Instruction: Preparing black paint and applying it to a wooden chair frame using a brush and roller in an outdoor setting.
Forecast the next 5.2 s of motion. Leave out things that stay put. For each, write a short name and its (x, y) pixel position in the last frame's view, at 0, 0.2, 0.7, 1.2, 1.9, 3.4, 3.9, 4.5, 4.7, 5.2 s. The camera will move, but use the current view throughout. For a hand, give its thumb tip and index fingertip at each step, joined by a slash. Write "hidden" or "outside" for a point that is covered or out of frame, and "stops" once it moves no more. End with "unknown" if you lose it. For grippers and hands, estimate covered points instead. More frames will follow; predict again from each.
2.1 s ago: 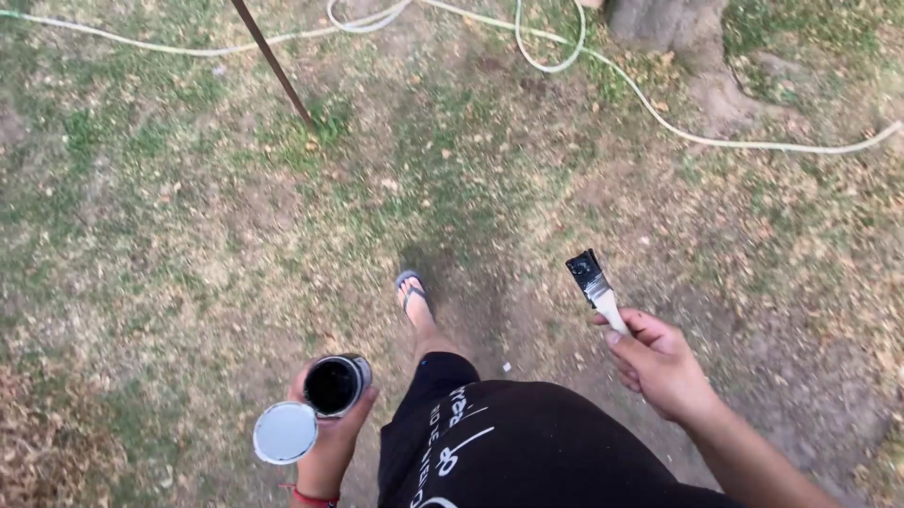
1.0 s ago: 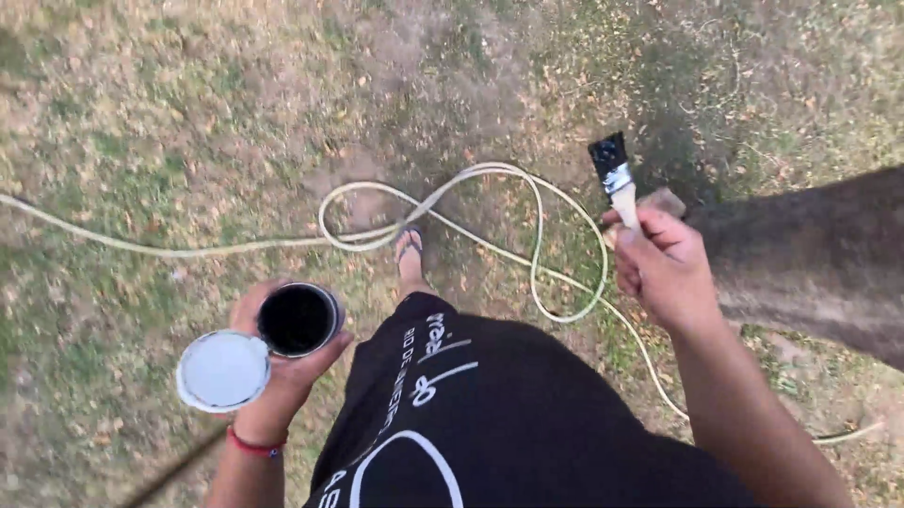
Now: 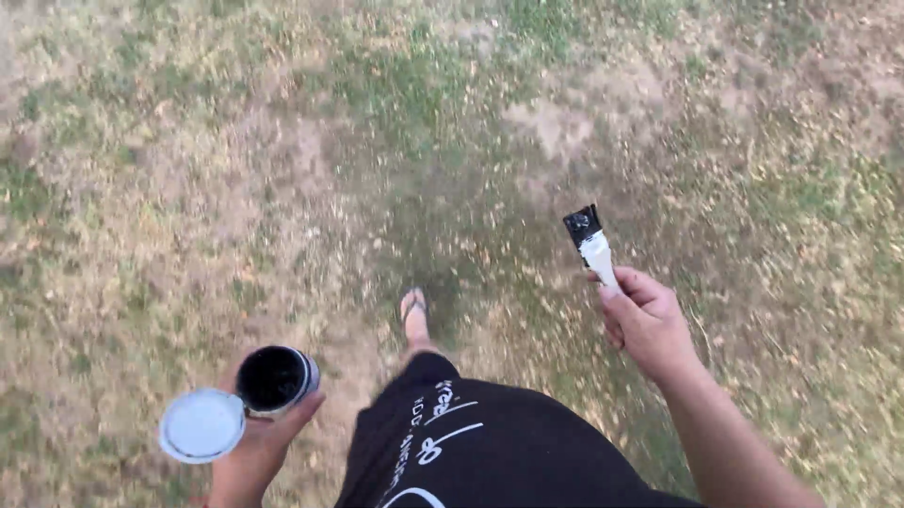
black paint jar with white flip lid: (275, 380) (310, 155) outside outside outside outside outside outside outside outside
white-handled paintbrush: (595, 253) (576, 119) outside outside outside outside outside outside outside outside
left hand: (317, 394)/(265, 353) (344, 183)/(312, 144) outside outside outside outside outside outside outside outside
right hand: (607, 295)/(590, 285) (582, 156)/(569, 152) outside outside outside outside outside outside outside outside

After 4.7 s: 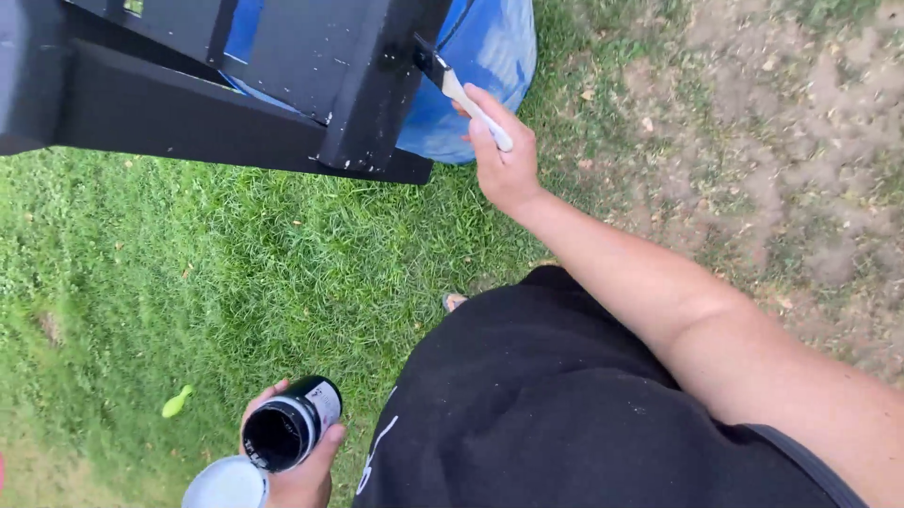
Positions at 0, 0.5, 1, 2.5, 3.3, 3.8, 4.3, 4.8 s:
black paint jar with white flip lid: (287, 426) (261, 421) (256, 411) (260, 431) (261, 426) (262, 426) (262, 419) (248, 411)
white-handled paintbrush: (458, 92) (415, 142) (419, 158) (494, 18) (423, 105) (429, 23) (451, 12) outside
left hand: (337, 426)/(274, 394) (308, 423)/(252, 390) (305, 414)/(247, 379) (311, 427)/(244, 403) (312, 423)/(245, 400) (309, 417)/(252, 394) (308, 409)/(245, 387) (296, 407)/(238, 382)
right hand: (474, 122)/(468, 89) (421, 164)/(417, 137) (439, 175)/(422, 155) (487, 41)/(467, 19) (442, 105)/(422, 99) (458, 38)/(438, 26) (457, 38)/(454, 41) (493, 20)/(473, 2)

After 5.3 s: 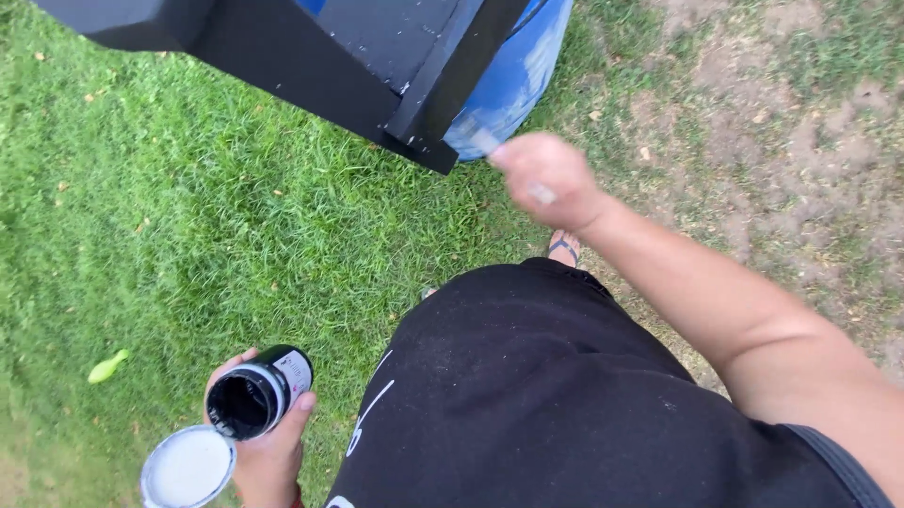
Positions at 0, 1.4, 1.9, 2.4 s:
white-handled paintbrush: (492, 147) (520, 78) (514, 62) (447, 183)
right hand: (505, 176)/(500, 186) (526, 109)/(515, 94) (517, 81)/(531, 94) (467, 192)/(460, 194)

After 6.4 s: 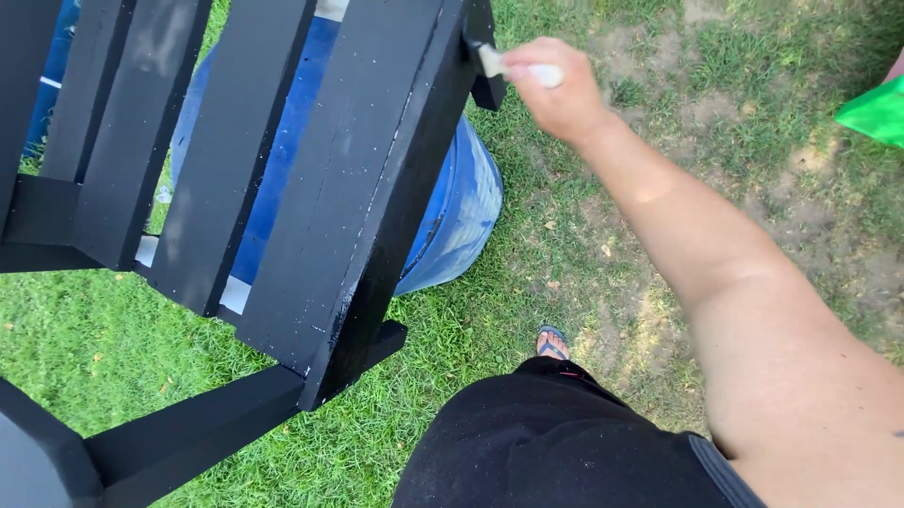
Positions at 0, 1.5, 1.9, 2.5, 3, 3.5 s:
white-handled paintbrush: (504, 65) (382, 356) (452, 208) (368, 244) (300, 394) (296, 438)
right hand: (516, 53)/(512, 46) (415, 358)/(403, 357) (480, 195)/(468, 185) (395, 217)/(380, 226) (342, 355)/(342, 377) (336, 377)/(334, 405)

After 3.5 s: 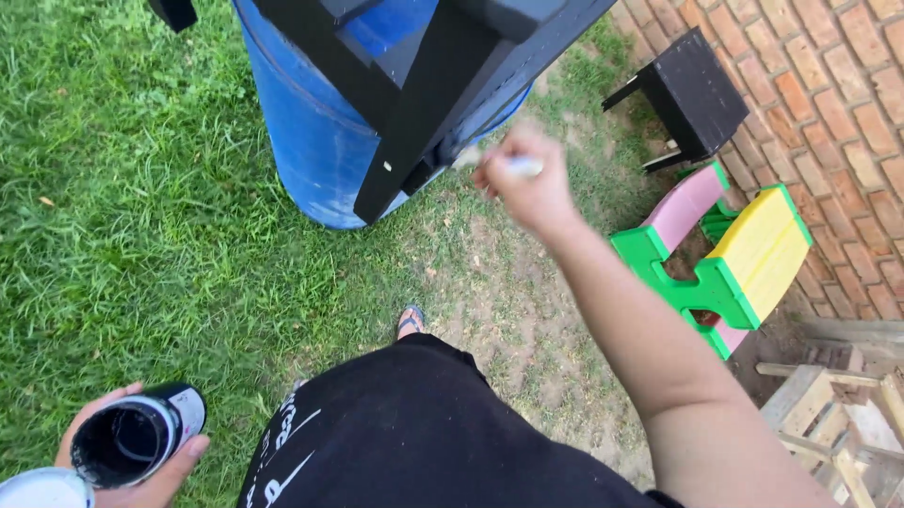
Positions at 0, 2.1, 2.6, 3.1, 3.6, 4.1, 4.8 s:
black paint jar with white flip lid: (134, 437) (375, 303) (315, 332) (290, 334) (280, 337) (250, 322) (272, 301)
white-handled paintbrush: (479, 157) outside hidden hidden hidden hidden hidden
small paint roller with black handle: hidden outside (394, 24) (498, 206) (424, 294) (403, 291) (418, 274)
left hand: (205, 434)/(135, 390) (432, 298)/(346, 259) (371, 332)/(264, 292) (333, 359)/(243, 301) (317, 358)/(231, 301) (296, 341)/(211, 279) (308, 325)/(224, 259)
right hand: (507, 135)/(503, 154) outside unknown

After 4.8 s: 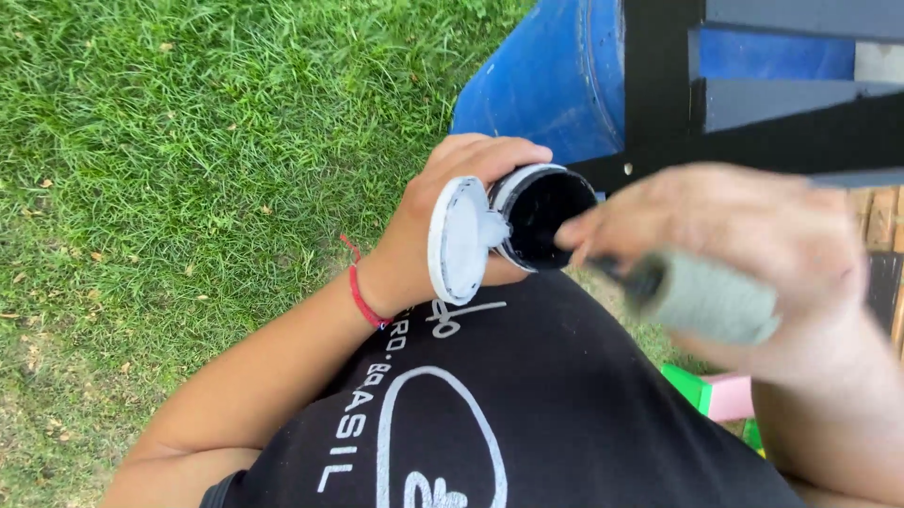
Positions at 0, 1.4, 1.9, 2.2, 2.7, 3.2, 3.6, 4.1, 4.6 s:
black paint jar with white flip lid: (542, 216) (547, 205) (552, 225) (549, 234) (605, 300) (694, 423) outside outside outside
small paint roller with black handle: (643, 284) (667, 274) (678, 253) (650, 252) (673, 374) (701, 506) outside outside outside
left hand: (549, 256)/(542, 156) (552, 250)/(545, 149) (554, 261)/(548, 163) (550, 272)/(550, 182) (606, 336)/(619, 267) (684, 455)/(716, 396) outside outside outside
right hand: (595, 243)/(595, 241) (607, 241)/(600, 219) (630, 228)/(607, 207) (583, 241)/(590, 235) (683, 340)/(669, 312) outside/(772, 488) outside outside outside

